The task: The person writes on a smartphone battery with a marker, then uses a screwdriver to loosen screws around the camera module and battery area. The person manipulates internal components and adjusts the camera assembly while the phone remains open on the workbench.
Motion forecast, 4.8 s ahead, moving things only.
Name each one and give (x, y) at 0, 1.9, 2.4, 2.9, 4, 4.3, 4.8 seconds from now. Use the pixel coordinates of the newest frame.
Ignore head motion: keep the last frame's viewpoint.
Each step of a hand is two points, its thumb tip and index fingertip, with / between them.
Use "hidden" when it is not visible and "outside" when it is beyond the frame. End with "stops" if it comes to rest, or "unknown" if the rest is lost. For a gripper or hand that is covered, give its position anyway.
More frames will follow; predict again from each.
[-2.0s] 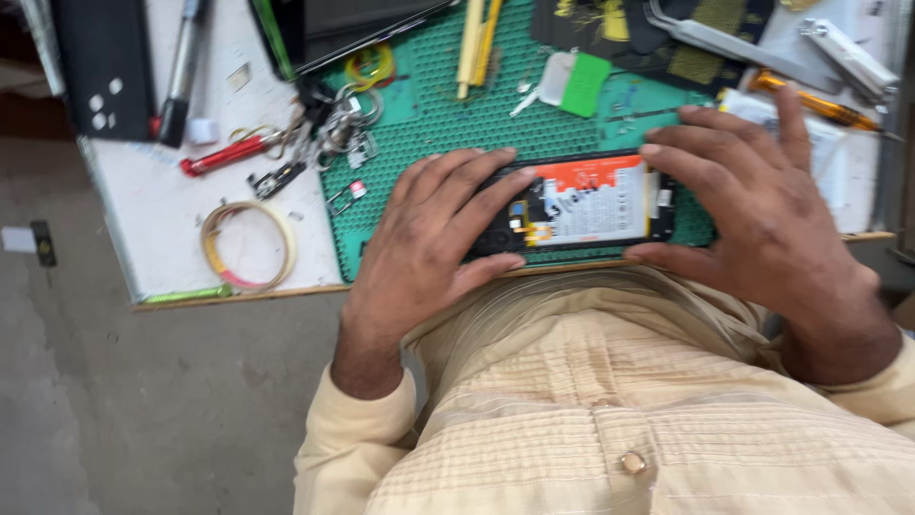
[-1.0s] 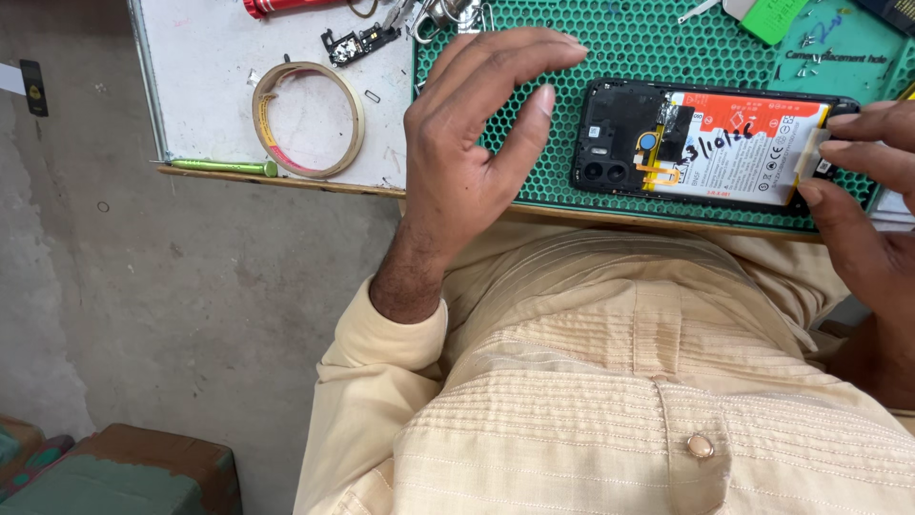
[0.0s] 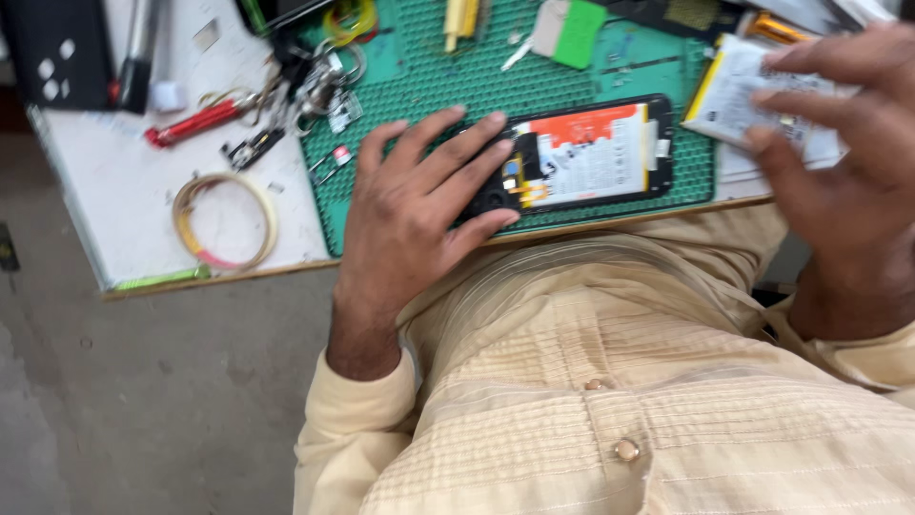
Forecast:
opened black smartphone: (565, 160) (549, 149) (543, 152) (542, 147) (527, 99) (519, 80) (511, 73)
orange precision screwdriver: (779, 30) hidden hidden (731, 101) (520, 128) (509, 111) (497, 106)
left hand: (515, 218)/(502, 142) (498, 204)/(482, 167) (492, 206)/(476, 133) (493, 199)/(473, 117) (455, 175)/(428, 63) (445, 158)/(425, 50) (432, 154)/(388, 34)

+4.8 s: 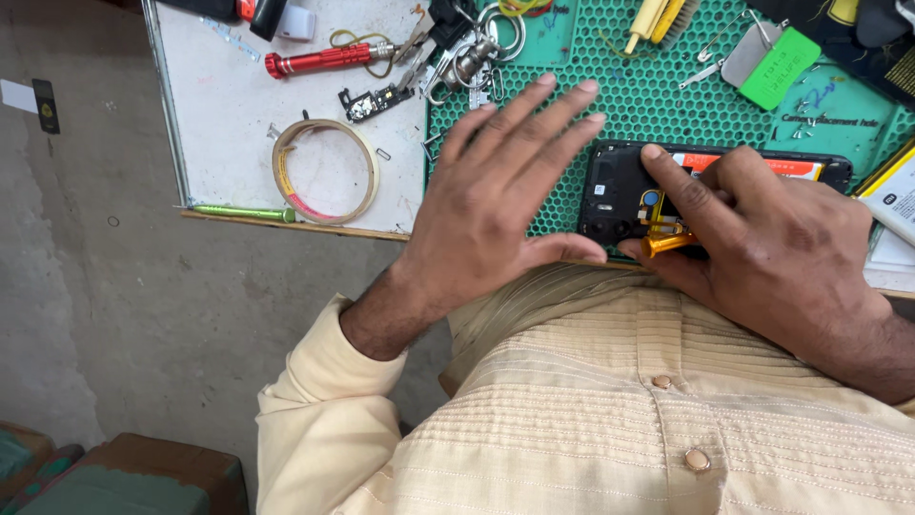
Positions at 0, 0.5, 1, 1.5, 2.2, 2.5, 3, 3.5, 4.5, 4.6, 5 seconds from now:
opened black smartphone: (712, 200) (716, 197) (704, 194) (705, 198) (713, 184) (717, 184) (713, 183) (714, 186) (709, 187) (704, 185) (689, 178)
orange precision screwdriver: (693, 239) (694, 256) (673, 261) (803, 236) outside outside outside outside (824, 74) (805, 72) (796, 63)
left hand: (601, 253)/(594, 126) (593, 257)/(606, 164) (572, 253)/(599, 199) (608, 243)/(609, 197) (644, 229)/(634, 174) (646, 244)/(637, 175) (624, 242)/(635, 178) (627, 247)/(635, 180) (628, 241)/(635, 176) (625, 238)/(632, 174) (620, 231)/(624, 167)
right hand: (638, 260)/(653, 160) (641, 264)/(646, 185) (635, 268)/(619, 201) outside/(888, 151) outside outside (913, 127)/outside (902, 120)/outside (767, 118)/(874, 59) (753, 114)/(859, 55) (742, 107)/(829, 58)

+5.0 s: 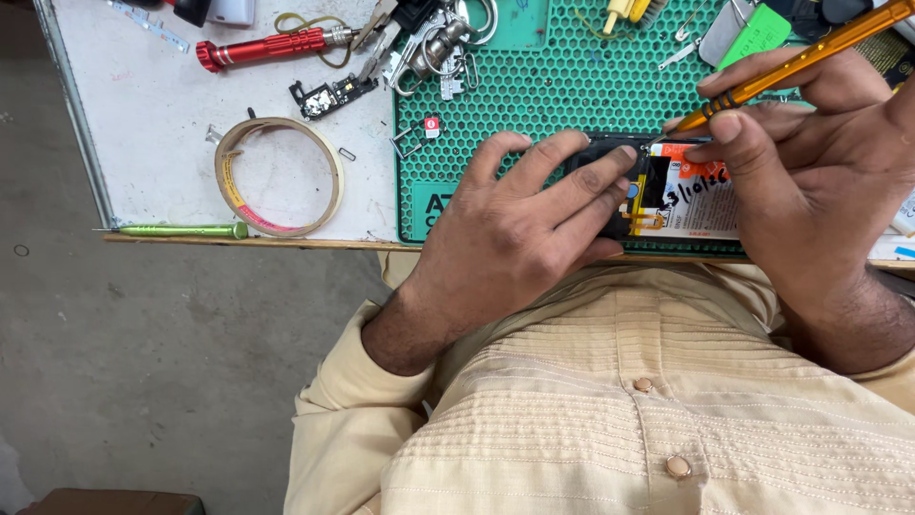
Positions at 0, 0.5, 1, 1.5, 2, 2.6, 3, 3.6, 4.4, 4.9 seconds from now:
orange precision screwdriver: (786, 69) (787, 64) (787, 61) (790, 61) (785, 79) (712, 116) (694, 134) (727, 120) (699, 145) (864, 117)
left hand: (618, 248)/(618, 181) (615, 248)/(617, 181) (615, 246)/(615, 181) (616, 245)/(615, 179) (614, 246)/(613, 181) (608, 247)/(610, 176) (607, 251)/(614, 178) (604, 257)/(611, 185) stops
right hand: (730, 113)/(822, 64) (730, 104)/(844, 45) (729, 106)/(837, 48) (731, 99)/(832, 51) (718, 125)/(853, 62) (672, 143)/(729, 73) (677, 156)/(744, 74) (673, 165)/(771, 60) (663, 168)/(743, 116) (784, 130)/(813, 74)

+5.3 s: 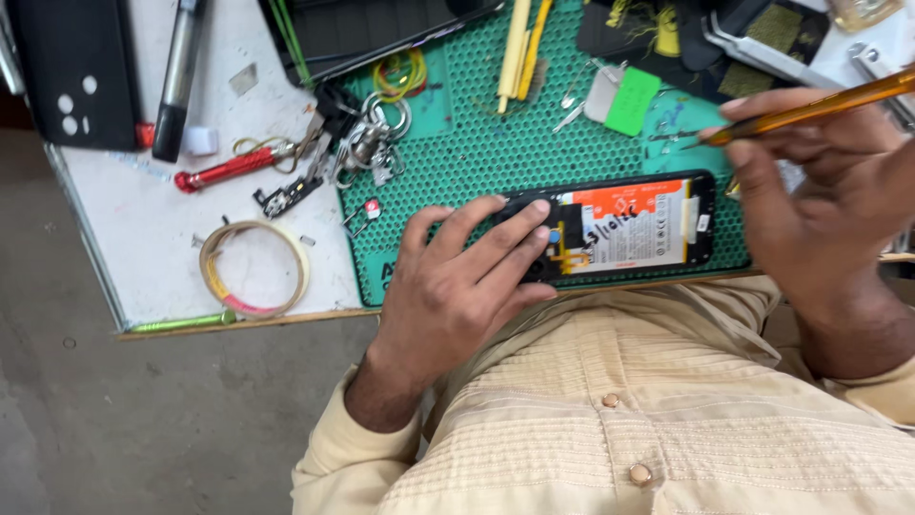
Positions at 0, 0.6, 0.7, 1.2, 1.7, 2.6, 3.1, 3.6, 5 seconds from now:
orange precision screwdriver: (808, 110) (781, 113) (783, 114) (768, 154) (655, 175) (799, 91) (830, 94) (837, 99) (780, 97)
right hand: (741, 143)/(816, 95) (731, 141)/(868, 68) (736, 141)/(874, 77) (725, 175)/(738, 151) (629, 209)/(717, 124) (777, 108)/(773, 97) (792, 114)/(806, 94) (813, 114)/(818, 98) (727, 130)/(784, 85)

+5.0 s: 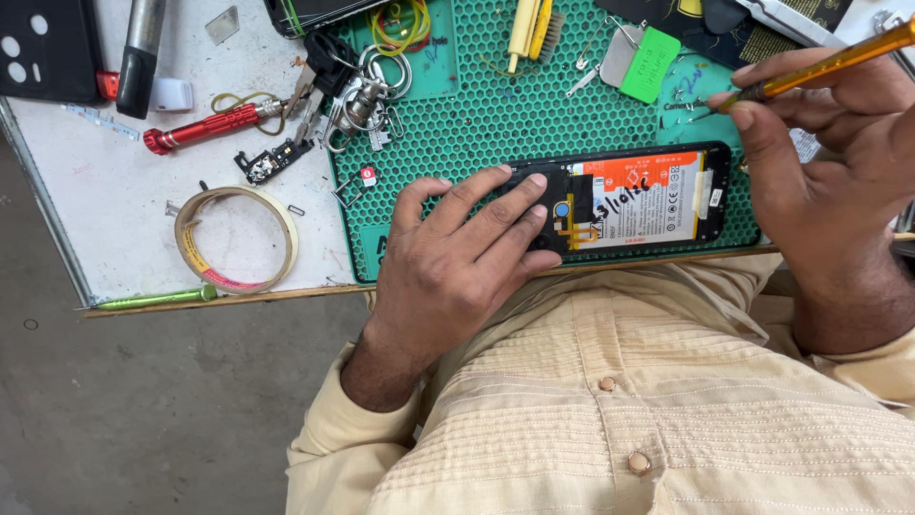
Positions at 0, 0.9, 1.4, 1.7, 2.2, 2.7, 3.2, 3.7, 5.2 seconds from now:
orange precision screwdriver: (808, 73) (659, 162) (637, 177) (587, 213) (601, 200) (602, 198) (610, 204) (605, 213) (798, 88)
right hand: (748, 107)/(815, 60) (620, 191)/(726, 121) (599, 195)/(682, 153) (582, 216)/(603, 192) (584, 213)/(620, 177) (585, 211)/(627, 184) (588, 209)/(643, 189) (571, 209)/(632, 200) (750, 121)/(776, 102)

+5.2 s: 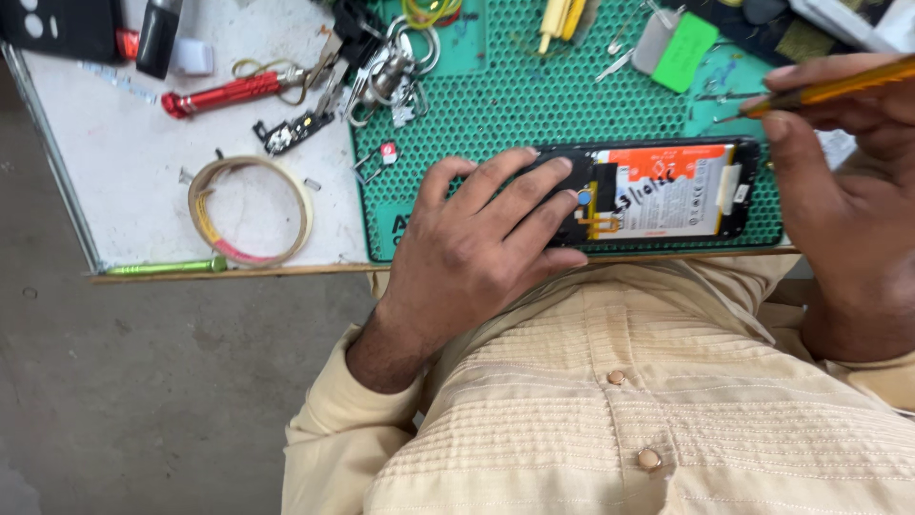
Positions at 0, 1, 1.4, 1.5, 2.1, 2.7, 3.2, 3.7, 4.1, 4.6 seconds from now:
orange precision screwdriver: (829, 89) (691, 177) (694, 170) (694, 171) (699, 170) (650, 239) (636, 245) (633, 241) (641, 220) (632, 238)
right hand: (776, 120)/(805, 101) (651, 199)/(759, 124) (654, 203)/(767, 117) (656, 202)/(767, 116) (656, 197)/(770, 118) (618, 225)/(644, 207) (599, 232)/(669, 230) (605, 229)/(677, 224) (604, 224)/(682, 221) (592, 226)/(660, 236)

